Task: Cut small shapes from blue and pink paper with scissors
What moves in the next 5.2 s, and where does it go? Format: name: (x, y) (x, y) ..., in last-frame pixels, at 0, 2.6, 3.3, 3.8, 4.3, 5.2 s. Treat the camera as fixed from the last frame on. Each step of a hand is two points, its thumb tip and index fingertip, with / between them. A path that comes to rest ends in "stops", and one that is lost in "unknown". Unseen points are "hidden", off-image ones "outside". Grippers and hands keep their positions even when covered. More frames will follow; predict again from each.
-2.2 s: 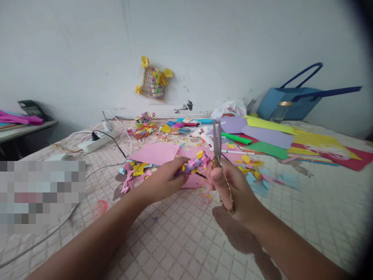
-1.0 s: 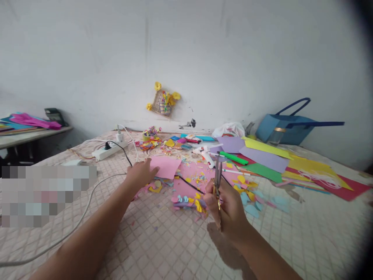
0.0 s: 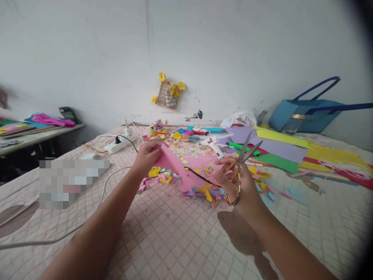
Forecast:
gold-handled scissors: (238, 164) hidden (242, 165) (221, 179) (213, 198) (210, 192)
large pink paper sheet: (178, 167) (214, 157) (193, 149) (156, 132) (162, 137) (175, 139)
left hand: (163, 149)/(167, 147) (230, 233)/(234, 198) (194, 166)/(196, 181) (173, 152)/(190, 169) (177, 156)/(192, 174) (189, 169)/(197, 187)

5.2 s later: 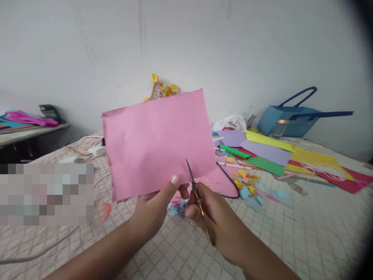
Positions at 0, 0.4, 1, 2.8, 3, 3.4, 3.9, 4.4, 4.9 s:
gold-handled scissors: (198, 199) (199, 201) (200, 198) (196, 207) (196, 204) (195, 199) stops
large pink paper sheet: (159, 143) (163, 153) (169, 157) (168, 161) (165, 159) (167, 162) (166, 164) (168, 167) (173, 167)
left hand: (176, 175)/(184, 194) (182, 177)/(186, 199) (187, 185)/(191, 203) (156, 173)/(158, 170) (156, 170)/(159, 166) (165, 170)/(168, 161) (167, 171)/(168, 162) (169, 172)/(168, 166) (170, 174)/(169, 168)
right hand: (184, 206)/(189, 208) (183, 208)/(188, 210) (182, 207)/(190, 208) (190, 217)/(194, 225) (188, 212)/(198, 225) (188, 209)/(195, 220) (186, 206)/(198, 220) (190, 205)/(199, 222) (191, 207)/(195, 221)

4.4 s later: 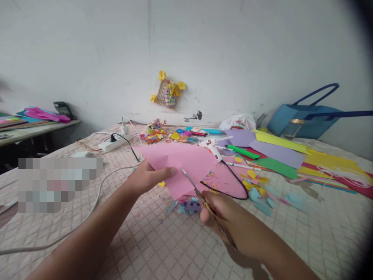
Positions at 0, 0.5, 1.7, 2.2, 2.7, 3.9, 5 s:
gold-handled scissors: (205, 202) (203, 200) (206, 197) (205, 199) (205, 198) (211, 189) (225, 174)
large pink paper sheet: (176, 165) (181, 165) (190, 161) (192, 163) (189, 160) (167, 153) (168, 164)
left hand: (177, 170)/(176, 164) (178, 172)/(177, 166) (183, 173)/(185, 158) (183, 177)/(185, 163) (182, 179)/(184, 168) (167, 155)/(168, 150) (200, 189)/(200, 187)
right hand: (199, 204)/(207, 222) (199, 206)/(203, 220) (197, 198)/(210, 215) (196, 200)/(208, 216) (201, 197)/(200, 212) (198, 197)/(212, 209) (204, 182)/(207, 185)

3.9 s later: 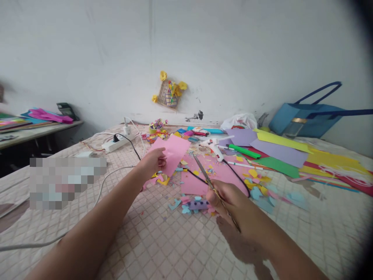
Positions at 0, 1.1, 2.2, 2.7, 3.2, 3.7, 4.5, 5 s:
gold-handled scissors: (213, 187) (227, 173) (224, 178) (225, 177) (223, 180) (225, 180) (236, 176) (235, 175)
large pink paper sheet: (170, 152) (167, 160) stops
small pink paper piece: hidden (202, 186) (204, 194) (203, 194) (205, 197) (200, 189) (202, 179) (208, 176)
left hand: (170, 154)/(171, 149) (203, 187)/(203, 185) (205, 188)/(207, 189) (203, 186)/(208, 190) (206, 187)/(202, 195) (195, 171)/(191, 183) (210, 187)/(201, 187) (205, 185)/(202, 185)
right hand: (201, 195)/(215, 206) (207, 180)/(210, 184) (206, 189)/(209, 188) (206, 191)/(211, 190) (208, 195)/(214, 195) (209, 194)/(214, 193) (209, 182)/(213, 183) (207, 181)/(213, 178)

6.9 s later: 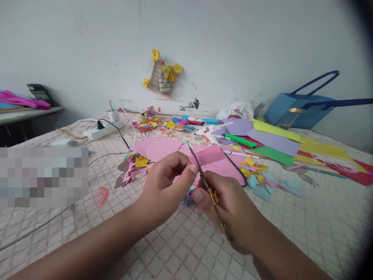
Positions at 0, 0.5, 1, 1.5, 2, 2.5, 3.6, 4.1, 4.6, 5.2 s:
gold-handled scissors: (207, 185) (205, 184) (204, 185) (205, 183) (207, 184) (206, 184) (207, 182) (208, 183) (222, 182) (304, 224)
small pink paper piece: (206, 156) (203, 157) (202, 157) (198, 154) (194, 154) (191, 154) (190, 158) (193, 164) (215, 161) (326, 189)
left hand: (194, 165)/(190, 179) (191, 161)/(189, 172) (190, 162)/(189, 172) (192, 165)/(190, 176) (196, 168)/(191, 177) (190, 160)/(188, 168) (195, 164)/(190, 175) (198, 172)/(194, 177) (222, 170)/(208, 179) (332, 203)/(299, 198)
right hand: (188, 194)/(205, 199) (187, 197)/(204, 202) (188, 196)/(204, 202) (188, 196)/(204, 201) (189, 193)/(202, 198) (188, 194)/(208, 200) (190, 191)/(209, 198) (191, 190)/(205, 197) (205, 187)/(210, 192) (292, 208)/(272, 221)

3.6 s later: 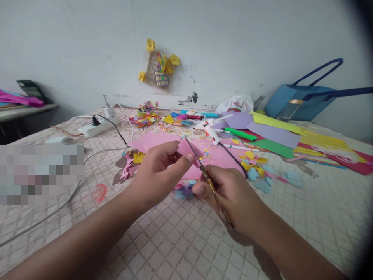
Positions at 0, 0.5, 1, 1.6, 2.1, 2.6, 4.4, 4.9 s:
gold-handled scissors: (207, 176) (208, 177) (223, 174) (306, 215) (303, 170) (243, 145) (300, 134) (320, 144)
large pink paper sheet: (153, 142) (153, 142) (153, 142) (153, 142) (153, 142) (153, 142) (228, 160) (224, 146)
small pink paper piece: (189, 151) (191, 157) (214, 153) (332, 178) (175, 140) hidden hidden hidden
left hand: (194, 157)/(189, 169) (197, 165)/(193, 170) (222, 162)/(208, 172) (337, 193)/(304, 188) (178, 147)/(175, 153) (139, 163)/(130, 170) (192, 168)/(198, 161) (188, 158)/(187, 167)
right hand: (189, 185)/(209, 192) (190, 184)/(205, 191) (204, 180)/(210, 185) (295, 199)/(273, 213) (293, 166)/(270, 188) (228, 149)/(237, 162) (245, 152)/(257, 149) (253, 148)/(271, 142)

